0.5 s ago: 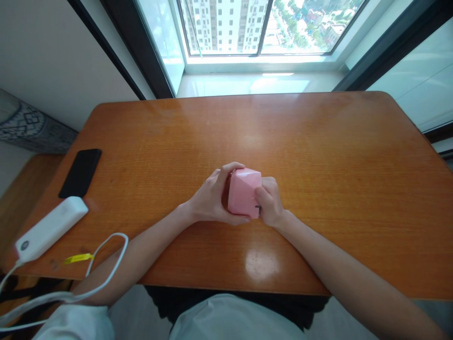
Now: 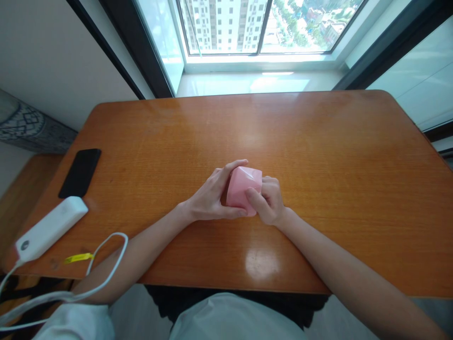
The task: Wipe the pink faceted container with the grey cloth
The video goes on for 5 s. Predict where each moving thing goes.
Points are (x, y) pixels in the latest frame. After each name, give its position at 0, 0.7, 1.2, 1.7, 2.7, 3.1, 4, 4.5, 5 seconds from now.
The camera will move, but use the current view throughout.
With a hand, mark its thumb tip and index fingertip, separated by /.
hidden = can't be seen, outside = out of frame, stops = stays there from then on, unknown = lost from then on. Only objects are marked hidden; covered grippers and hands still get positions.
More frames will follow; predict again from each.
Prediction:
grey cloth: (260, 207) (264, 207) (266, 206) (267, 205) (264, 215) (268, 212) hidden hidden (271, 205)
left hand: (247, 223)/(245, 163) (250, 221)/(250, 173) (246, 220)/(245, 165) (248, 228)/(254, 174) (239, 245)/(245, 166) (247, 233)/(249, 167) (243, 238)/(245, 165) (233, 239)/(240, 167) (236, 245)/(241, 163)
right hand: (243, 189)/(261, 210) (260, 153)/(240, 176) (243, 191)/(259, 207) (251, 158)/(242, 171) (253, 166)/(248, 187) (259, 156)/(243, 175) unknown

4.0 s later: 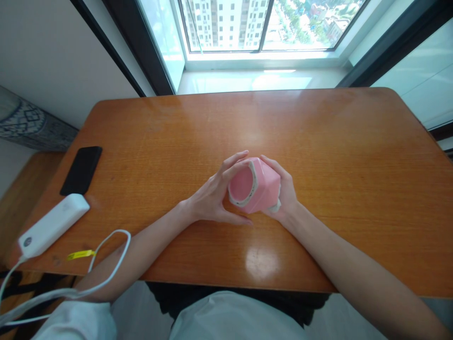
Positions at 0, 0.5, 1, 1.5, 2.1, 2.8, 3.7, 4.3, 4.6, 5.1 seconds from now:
grey cloth: hidden hidden (274, 203) (261, 215) (275, 204) (266, 210) (262, 210) (266, 213) (264, 209) (270, 210)
left hand: (245, 236)/(248, 162) (236, 237)/(242, 165) (237, 243)/(243, 160) (242, 235)/(245, 161) (242, 240)/(245, 160) (239, 238)/(247, 161) (236, 236)/(248, 162) (242, 235)/(244, 161) (234, 238)/(247, 161) (245, 233)/(248, 164)

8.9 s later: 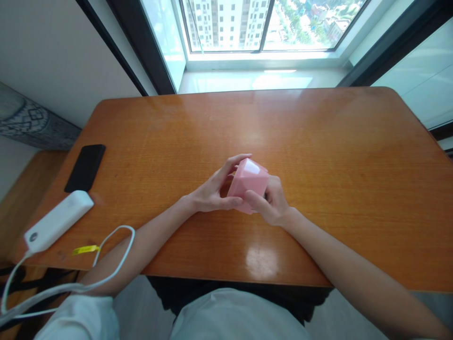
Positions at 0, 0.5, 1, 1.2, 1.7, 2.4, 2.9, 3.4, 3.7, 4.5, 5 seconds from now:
left hand: (241, 215)/(250, 157) (251, 223)/(252, 163) (246, 233)/(252, 159) (246, 232)/(252, 158) (245, 230)/(251, 158) (246, 229)/(251, 157) (247, 229)/(251, 156) (246, 226)/(248, 154) (247, 228)/(249, 155) (248, 218)/(248, 156) (246, 217)/(250, 157)
right hand: (241, 194)/(249, 203) (266, 151)/(246, 172) (240, 199)/(244, 202) (238, 199)/(244, 201) (238, 197)/(252, 205) (238, 197)/(256, 205) (239, 196)/(258, 205) (254, 174)/(254, 191) (259, 158)/(250, 169) (256, 154)/(245, 167) (274, 148)/(246, 178)

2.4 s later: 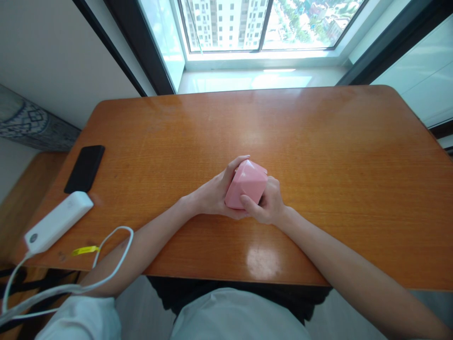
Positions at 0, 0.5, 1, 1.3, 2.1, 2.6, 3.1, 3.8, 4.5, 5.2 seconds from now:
pink faceted container: (246, 185) (246, 185) (250, 184) (253, 185) (252, 185) (251, 186) (251, 191) (251, 188) (251, 189) (248, 195)
grey cloth: hidden hidden (267, 201) (272, 204) (272, 201) (267, 206) (263, 212) (263, 211) (262, 212) hidden
left hand: (245, 229)/(249, 157) (246, 229)/(249, 156) (245, 226)/(246, 154) (246, 228)/(247, 155) (247, 218)/(247, 155) (245, 217)/(248, 157) (244, 221)/(249, 161) (247, 217)/(250, 159) (245, 217)/(249, 161) (243, 225)/(249, 167)
right hand: (237, 197)/(254, 204) (237, 196)/(256, 205) (252, 174)/(253, 190) (257, 158)/(249, 169) (254, 154)/(244, 167) (272, 147)/(244, 177) (266, 161)/(250, 186) (262, 158)/(256, 185) (266, 160)/(254, 185) (260, 187)/(257, 207)

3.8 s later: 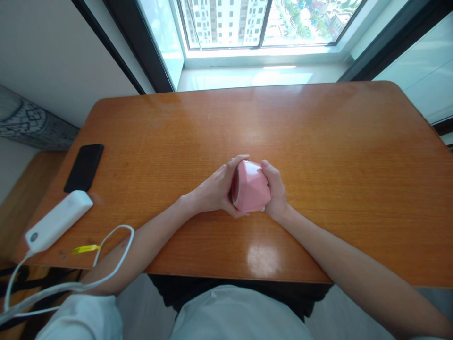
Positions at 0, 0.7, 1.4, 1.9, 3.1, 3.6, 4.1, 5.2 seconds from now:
pink faceted container: (251, 186) (251, 187) (248, 193) (245, 195) (247, 187) (253, 185) (256, 181) (255, 190)
grey cloth: (263, 209) (262, 210) hidden hidden hidden hidden (279, 193) (279, 198)
left hand: (247, 216)/(250, 157) (245, 215)/(249, 158) (243, 223)/(249, 165) (243, 225)/(250, 169) (239, 218)/(254, 159) (239, 224)/(250, 151) (250, 221)/(251, 153) (244, 210)/(268, 215)
right hand: (263, 156)/(256, 183) (266, 157)/(254, 183) (260, 185)/(257, 205) (243, 218)/(254, 211) (234, 208)/(248, 210) (249, 191)/(258, 202) (260, 149)/(244, 170) (253, 148)/(247, 178)

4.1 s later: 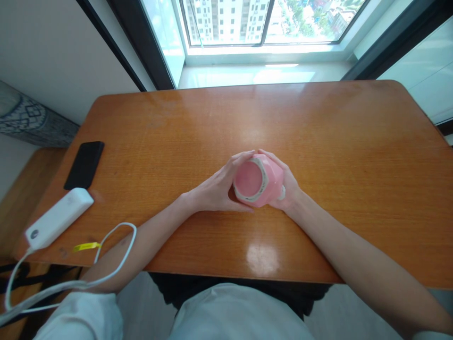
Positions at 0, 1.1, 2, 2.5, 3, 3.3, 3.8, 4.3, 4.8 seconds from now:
pink faceted container: (258, 180) (257, 190) (257, 188) (253, 183) (251, 184) (248, 186) (248, 189) stops
grey cloth: (282, 193) (282, 197) (279, 194) (276, 198) (265, 204) (264, 203) (263, 206) (261, 204) hidden
left hand: (252, 220)/(253, 151) (246, 209)/(271, 214) (253, 210)/(265, 178) (257, 213)/(247, 161) (251, 203)/(240, 160) (239, 210)/(251, 179) (244, 218)/(249, 166) (237, 224)/(246, 167) (244, 221)/(250, 165)
right hand: (263, 148)/(246, 169) (256, 147)/(249, 177) (254, 148)/(245, 166) (259, 144)/(243, 172) (260, 154)/(239, 182) (254, 158)/(248, 186) (257, 165)/(244, 188) (253, 168)/(246, 192) (256, 169)/(247, 193)

